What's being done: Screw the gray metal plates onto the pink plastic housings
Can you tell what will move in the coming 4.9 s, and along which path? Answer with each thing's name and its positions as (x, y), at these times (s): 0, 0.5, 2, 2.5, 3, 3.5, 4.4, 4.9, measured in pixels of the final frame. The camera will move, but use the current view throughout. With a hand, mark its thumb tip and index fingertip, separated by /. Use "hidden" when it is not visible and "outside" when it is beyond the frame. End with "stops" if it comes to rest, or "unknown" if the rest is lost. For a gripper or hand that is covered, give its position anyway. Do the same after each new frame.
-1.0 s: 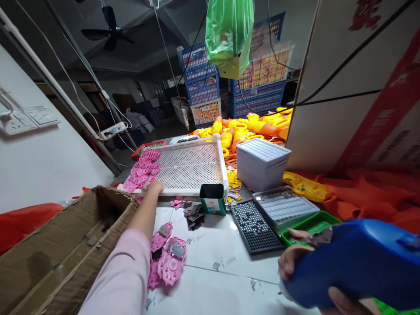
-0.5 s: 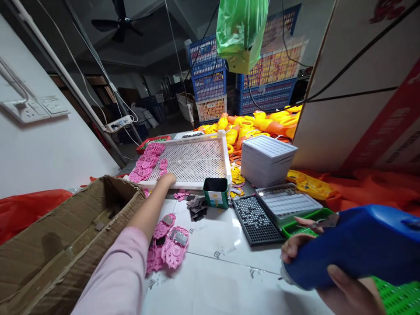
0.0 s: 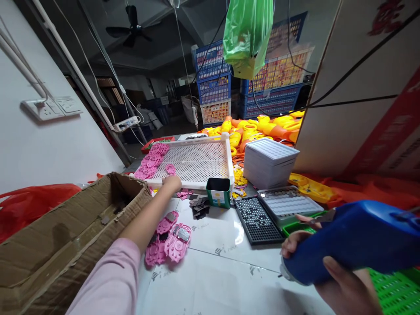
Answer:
blue electric screwdriver: (351, 242) (361, 243) (395, 233) (391, 229) (393, 229) (372, 233) (328, 238) (328, 239)
pink plastic housing: hidden (177, 184) (246, 289) stops
dark gray metal plate: hidden hidden hidden (240, 251) (238, 252) (256, 274) (253, 269) (254, 270)
left hand: (181, 185)/(177, 181) (184, 194)/(181, 189) (197, 194)/(197, 189) (231, 245)/(242, 247) (231, 253)/(239, 253) (250, 279)/(260, 273) (249, 277)/(253, 280) (247, 275)/(250, 280)
right hand: (318, 251)/(298, 220) (317, 249)/(301, 215) (333, 247)/(316, 217) (336, 249)/(319, 232) (336, 248)/(316, 223) (337, 250)/(325, 224) (316, 237)/(312, 213) (315, 241)/(322, 228)

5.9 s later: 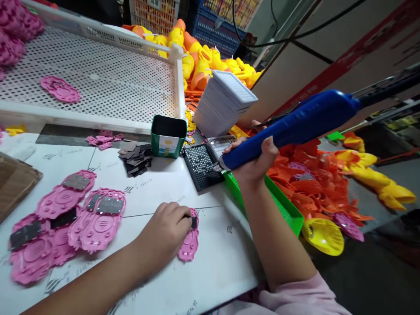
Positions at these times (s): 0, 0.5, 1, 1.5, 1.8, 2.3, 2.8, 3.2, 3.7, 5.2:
blue electric screwdriver: (292, 129) (282, 131) (300, 156) (265, 191) (260, 192) (254, 195) (250, 196) (243, 199) (251, 201) (257, 204)
pink plastic housing: (189, 235) (189, 235) (189, 235) (189, 235) (189, 235) (189, 235) (189, 235) (189, 235) (189, 235) (191, 225)
left hand: (183, 224)/(189, 231) (182, 223)/(189, 229) (185, 224)/(191, 227) (188, 222)/(193, 227) (189, 222)/(193, 226) (190, 224)/(196, 227) (190, 225)/(195, 228) (190, 225)/(196, 227) (189, 225)/(196, 228) (189, 241)/(192, 230)
right hand: (268, 134)/(250, 125) (253, 141)/(241, 132) (305, 158)/(265, 140) (290, 211)/(253, 170) (284, 206)/(252, 168) (278, 203)/(250, 172) (274, 206)/(247, 171) (268, 207)/(240, 173) (279, 218)/(242, 176) (281, 223)/(242, 179)

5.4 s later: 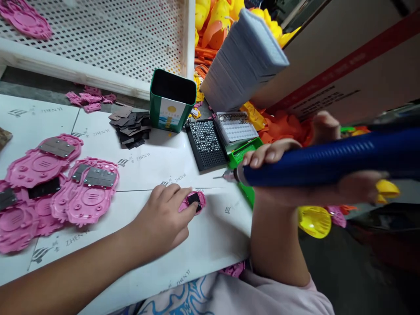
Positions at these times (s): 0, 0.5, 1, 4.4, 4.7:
blue electric screwdriver: (331, 162) (340, 98) (334, 96) (281, 202) (276, 188)
left hand: (183, 216)/(195, 206) (191, 215)/(197, 199) (189, 214)/(197, 200) (196, 215)/(194, 201) (192, 218)/(190, 195)
right hand: (370, 164)/(319, 116) (308, 106)/(286, 99) (302, 105)/(281, 98) (362, 258)/(285, 166) (341, 216)/(286, 161)

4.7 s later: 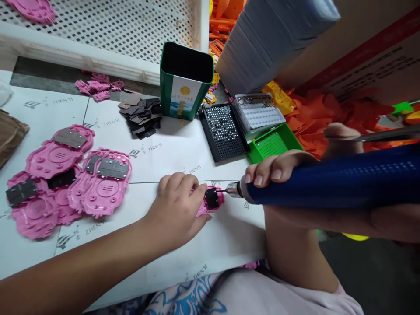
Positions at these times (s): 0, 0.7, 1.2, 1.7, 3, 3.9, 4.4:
blue electric screwdriver: (331, 182) (331, 197) outside (416, 56) (331, 178) (357, 160) (377, 147)
pink plastic housing: (207, 200) (207, 200) (208, 205) (208, 207) (209, 205) (210, 206) (210, 209)
dark gray metal plate: (211, 199) (211, 199) (212, 205) (211, 209) (211, 209) (212, 209) (212, 214)
left hand: (207, 213)/(205, 188) (208, 212)/(203, 190) (199, 211)/(212, 192) (205, 220)/(212, 197) (213, 219)/(209, 197) (210, 219)/(208, 198) (206, 223)/(211, 202)

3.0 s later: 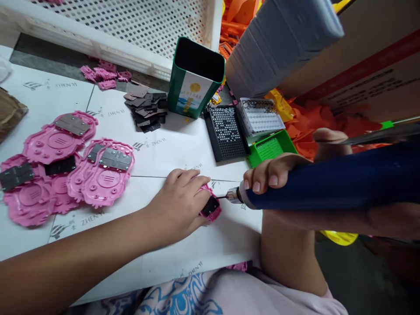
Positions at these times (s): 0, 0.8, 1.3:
blue electric screwdriver: (331, 181) (357, 165) (377, 153)
left hand: (211, 217)/(208, 195) (208, 217)/(208, 196) (203, 221)/(210, 200)

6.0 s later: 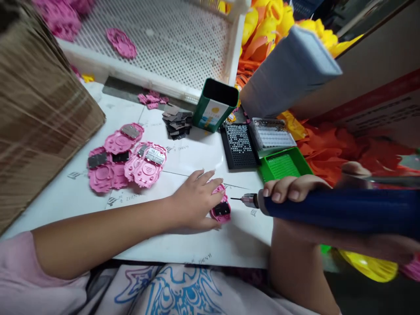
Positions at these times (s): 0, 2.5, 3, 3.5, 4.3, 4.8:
pink plastic housing: (220, 203) (188, 179) (182, 179) (172, 203) (116, 141) (116, 141)
dark gray metal plate: (222, 209) (191, 181) (186, 183) (170, 209) (119, 138) (119, 138)

